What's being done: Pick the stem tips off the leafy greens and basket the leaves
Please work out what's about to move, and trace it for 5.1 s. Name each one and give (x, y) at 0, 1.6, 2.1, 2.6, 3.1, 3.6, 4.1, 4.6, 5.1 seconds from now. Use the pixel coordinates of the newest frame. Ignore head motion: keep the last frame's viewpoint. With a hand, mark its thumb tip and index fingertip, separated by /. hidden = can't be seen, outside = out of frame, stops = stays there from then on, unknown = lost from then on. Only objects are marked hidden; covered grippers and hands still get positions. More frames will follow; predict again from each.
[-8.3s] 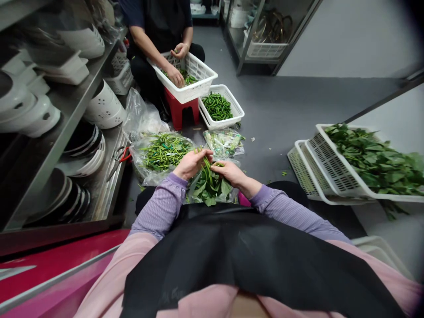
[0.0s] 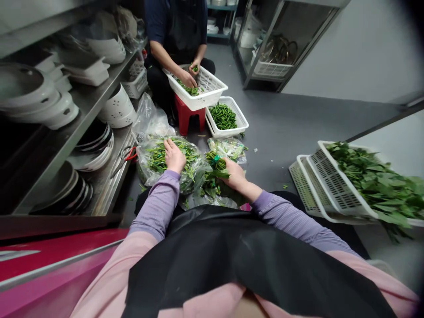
bunch of leafy greens: (215, 172) (279, 165) (268, 172) (248, 179) (222, 181) (211, 176) (216, 178) (213, 181) (207, 177)
green twist tie: (217, 159) (194, 145) hidden hidden hidden hidden hidden hidden hidden
left hand: (183, 154)/(174, 142) (169, 140)/(171, 147) unknown
right hand: (216, 172)/(218, 163) (260, 157)/(257, 156) (262, 167)/(256, 161) (238, 171)/(237, 165) (213, 170)/(206, 160) (214, 157)/(211, 158) (224, 162)/(218, 162) (232, 160)/(226, 155) (222, 171)/(221, 176)

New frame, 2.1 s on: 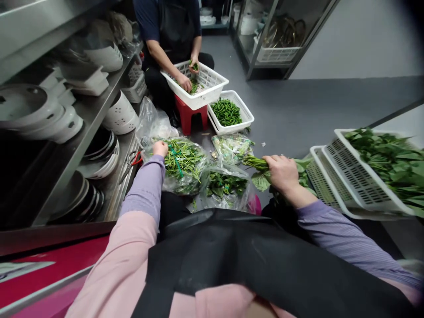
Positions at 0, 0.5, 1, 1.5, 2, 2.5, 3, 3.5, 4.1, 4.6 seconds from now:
bunch of leafy greens: (278, 172) (256, 181) (227, 186) (216, 180) (221, 182) (217, 186) (211, 181) (212, 178) (213, 180) (182, 161)
right hand: (270, 167)/(264, 160) (244, 173)/(243, 166) (216, 175)/(209, 164) (217, 161)/(215, 161) (228, 165)/(222, 165) (236, 162)/(229, 157) (226, 174)/(226, 179) (256, 149)/(251, 151) (220, 169)/(220, 170) (250, 144)/(251, 149)

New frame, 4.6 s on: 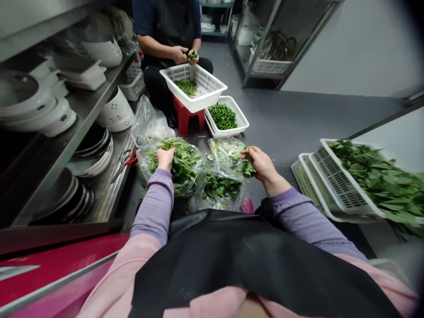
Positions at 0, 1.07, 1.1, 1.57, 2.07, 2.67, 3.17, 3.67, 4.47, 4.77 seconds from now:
bunch of leafy greens: (180, 162) (218, 191) (218, 192) (220, 192) (222, 179) (221, 186) (219, 190) (216, 180) (216, 181) (220, 189)
left hand: (178, 147)/(175, 148) (218, 170)/(224, 157) (218, 170)/(224, 158) (222, 170)/(226, 160) (216, 164)/(213, 163) (225, 169)/(220, 167) (224, 167)/(217, 168) (207, 156)/(203, 159) (209, 151)/(209, 156) (220, 161)/(221, 164)
right hand: (248, 148)/(248, 152) (217, 169)/(217, 168) (217, 168)/(218, 168) (219, 169)/(217, 167) (255, 144)/(257, 149) (224, 170)/(225, 171) (225, 175)/(226, 176) (252, 156)/(249, 161) (224, 169)/(223, 169) (216, 174)/(215, 162)

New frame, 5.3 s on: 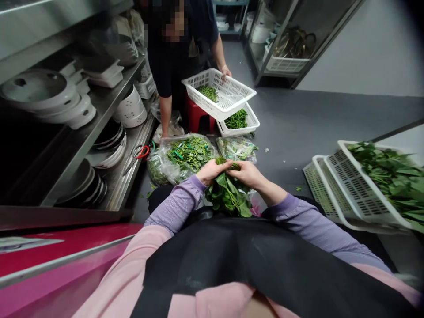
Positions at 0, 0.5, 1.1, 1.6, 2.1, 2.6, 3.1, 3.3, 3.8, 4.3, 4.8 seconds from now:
bunch of leafy greens: (227, 189) (227, 176) (226, 174) (224, 177) (224, 175) (231, 177) (227, 177) (224, 171) (195, 156) (217, 182) (240, 182)
left hand: (232, 163)/(235, 164) (223, 156)/(221, 155) (224, 157)/(224, 153) (224, 156)/(219, 158) (225, 157)/(221, 158) (224, 157)/(220, 160) (224, 156)/(220, 157) (215, 151)/(212, 152) (195, 147)/(191, 144) (222, 174)/(221, 172) (242, 155)/(238, 162)
right hand: (226, 172)/(224, 167) (232, 155)/(233, 156) (244, 147)/(242, 150) (226, 168)/(222, 171) (229, 160)/(228, 163) (237, 162)/(238, 166) (228, 164)/(226, 166) (236, 156)/(234, 160) (280, 165)/(274, 170) (240, 187)/(246, 189) (239, 173)/(239, 168)

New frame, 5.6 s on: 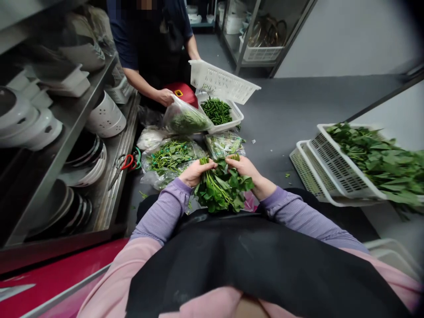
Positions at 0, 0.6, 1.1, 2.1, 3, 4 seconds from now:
bunch of leafy greens: (221, 185) (219, 186) (214, 188) (221, 186) (220, 187) (189, 166)
left hand: (216, 165)/(214, 166) (207, 170)/(210, 163) (207, 173)/(209, 163) (219, 167)/(221, 163) (218, 164)/(220, 159) (179, 147)/(180, 143)
right hand: (224, 161)/(225, 163) (226, 157)/(227, 156) (236, 184)/(231, 176) (218, 169)/(221, 165) (222, 161)/(225, 168) (226, 151)/(227, 155)

